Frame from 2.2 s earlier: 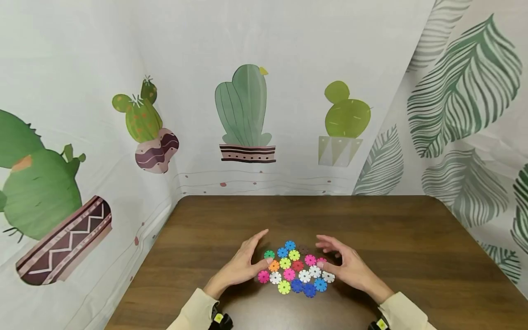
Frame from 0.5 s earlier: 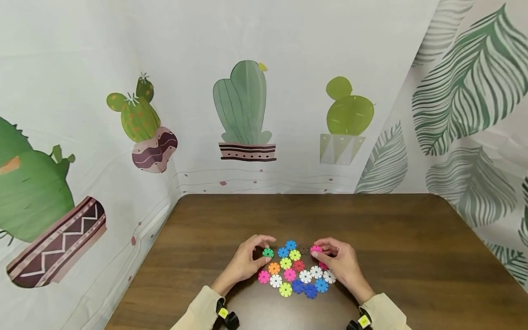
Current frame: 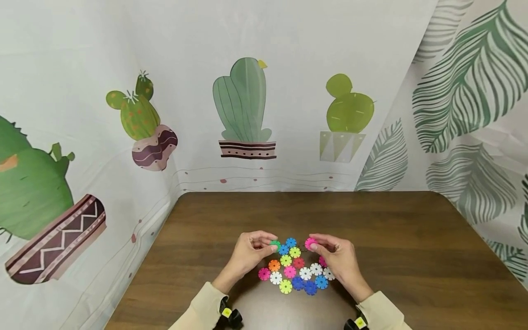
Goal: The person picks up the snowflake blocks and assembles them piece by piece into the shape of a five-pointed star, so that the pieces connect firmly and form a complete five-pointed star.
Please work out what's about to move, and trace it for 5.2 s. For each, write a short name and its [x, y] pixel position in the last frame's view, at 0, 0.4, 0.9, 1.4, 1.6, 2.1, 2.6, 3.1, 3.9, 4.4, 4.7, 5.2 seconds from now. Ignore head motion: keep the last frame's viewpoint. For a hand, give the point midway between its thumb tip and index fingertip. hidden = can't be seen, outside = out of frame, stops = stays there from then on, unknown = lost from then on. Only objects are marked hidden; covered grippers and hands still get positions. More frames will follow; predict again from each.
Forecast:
green snowflake block: [276, 245] [282, 245] [290, 249] [292, 254] [291, 256] [289, 257] [283, 245] [284, 246] stops
pink snowflake block: [311, 243] [307, 241] [301, 245] [299, 249] [300, 250] [297, 252] [291, 239] stops
dark brown snowflake block: [304, 249] [304, 249] [304, 249] [304, 249] [304, 249] [304, 249] [304, 249] [306, 246] [299, 236] [297, 240] stops
left hand: [278, 245] [283, 243] [292, 248] [294, 252] [294, 252] [292, 252] [285, 241] stops
right hand: [312, 242] [309, 240] [303, 246] [301, 251] [302, 252] [299, 255] [306, 241] [306, 247] [300, 239] [297, 243] [297, 245] [298, 247]

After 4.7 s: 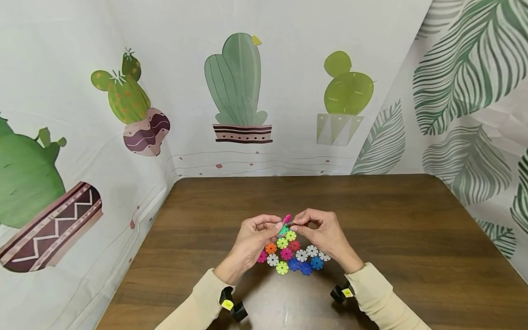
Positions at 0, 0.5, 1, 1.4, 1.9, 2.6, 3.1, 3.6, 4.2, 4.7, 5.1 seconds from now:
green snowflake block: [284, 229] [284, 231] [281, 229] [279, 227] [278, 225] [319, 239] stops
pink snowflake block: [287, 218] [288, 221] [285, 217] [284, 215] [284, 217] [328, 239] stops
dark brown snowflake block: [293, 224] [292, 226] [289, 224] [287, 222] [286, 224] [326, 245] stops
pink snowflake block: hidden hidden [320, 243] [319, 241] [320, 239] [331, 221] [329, 223] [328, 223] [321, 220] [311, 222] [310, 223]
light blue snowflake block: hidden hidden [280, 233] [280, 233] [280, 233] [280, 233] [280, 233] [280, 231] [291, 222] [299, 226] [300, 229]
left hand: [283, 224] [284, 226] [280, 221] [279, 220] [278, 222] [303, 226] [282, 230] [282, 234] [294, 222] [300, 224] [303, 227]
right hand: [294, 229] [295, 230] [318, 239] [318, 243] [320, 242] [332, 222] [330, 224] [329, 224] [322, 221] [312, 224] [312, 225]

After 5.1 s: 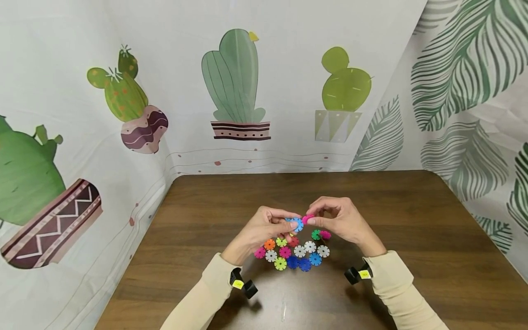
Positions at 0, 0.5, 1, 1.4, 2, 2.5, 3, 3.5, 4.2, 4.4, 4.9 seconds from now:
pink snowflake block: [308, 219] [305, 219] [305, 218] [304, 215] [297, 207] [297, 206] [298, 207] [298, 207] [302, 211] stops
light blue snowflake block: [297, 225] [297, 223] [297, 222] [294, 219] [288, 212] [289, 212] [289, 213] [290, 213] [294, 219] stops
white snowflake block: [310, 247] [310, 247] [310, 247] [310, 247] [310, 247] [310, 246] [310, 244] [311, 224] [306, 219] stops
left hand: [300, 223] [301, 223] [301, 222] [298, 218] [290, 211] [291, 211] [292, 211] [292, 212] [295, 218] stops
right hand: [309, 221] [308, 221] [307, 220] [307, 216] [307, 239] [309, 247] [308, 243] [312, 225] [309, 220] [307, 221] [306, 224]

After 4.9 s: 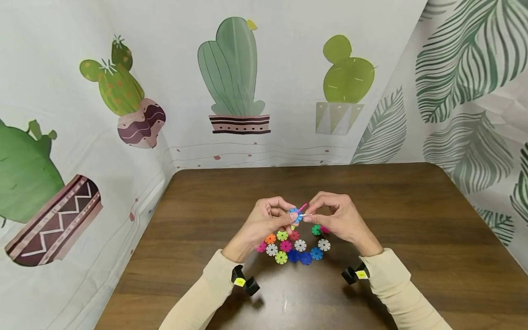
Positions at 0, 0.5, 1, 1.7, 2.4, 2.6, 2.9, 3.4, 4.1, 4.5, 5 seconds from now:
pink snowflake block: [304, 207] [305, 207] [305, 205] [320, 195] [333, 206] [332, 208] stops
light blue snowflake block: [296, 215] [297, 216] [296, 214] [312, 201] [327, 213] [326, 214] [327, 218] hidden hidden [327, 214] hidden
white snowflake block: [305, 216] [305, 216] [306, 214] [323, 202] [336, 213] stops
left hand: [297, 215] [299, 215] [299, 214] [287, 203] [284, 211] [284, 213] [285, 215] [288, 217] [288, 217] [288, 217] [285, 211]
right hand: [307, 219] [307, 220] [307, 217] [325, 204] [338, 214] [337, 216] [336, 217] [307, 234] [302, 246] [302, 246] [300, 240]

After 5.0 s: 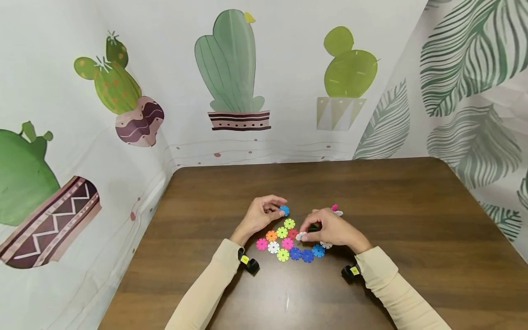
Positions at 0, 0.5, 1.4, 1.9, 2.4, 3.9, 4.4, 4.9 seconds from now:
light blue snowflake block: [285, 211] [294, 209] [298, 213] stops
white snowflake block: [302, 237] [308, 209] [309, 211] stops
left hand: [287, 209] [294, 207] [299, 211] stops
right hand: [302, 239] [310, 212] [308, 215] stops

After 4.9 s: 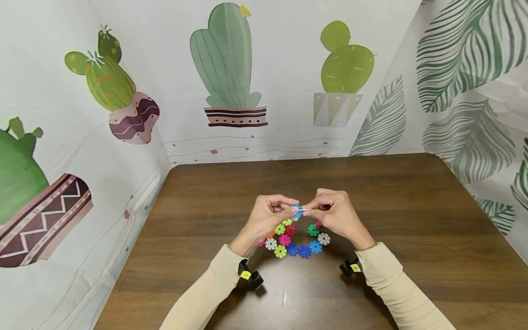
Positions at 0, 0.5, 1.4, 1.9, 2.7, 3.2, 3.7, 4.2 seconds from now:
light blue snowflake block: [296, 211] [288, 200] stops
white snowflake block: [305, 210] [297, 196] stops
red snowflake block: [290, 230] [290, 230] [292, 231] [297, 230] [302, 229] [303, 230] [302, 210] [301, 207]
left hand: [298, 208] [289, 198] stops
right hand: [304, 213] [301, 210] [294, 237] [295, 239] [302, 232] [302, 233] [298, 213] [301, 207]

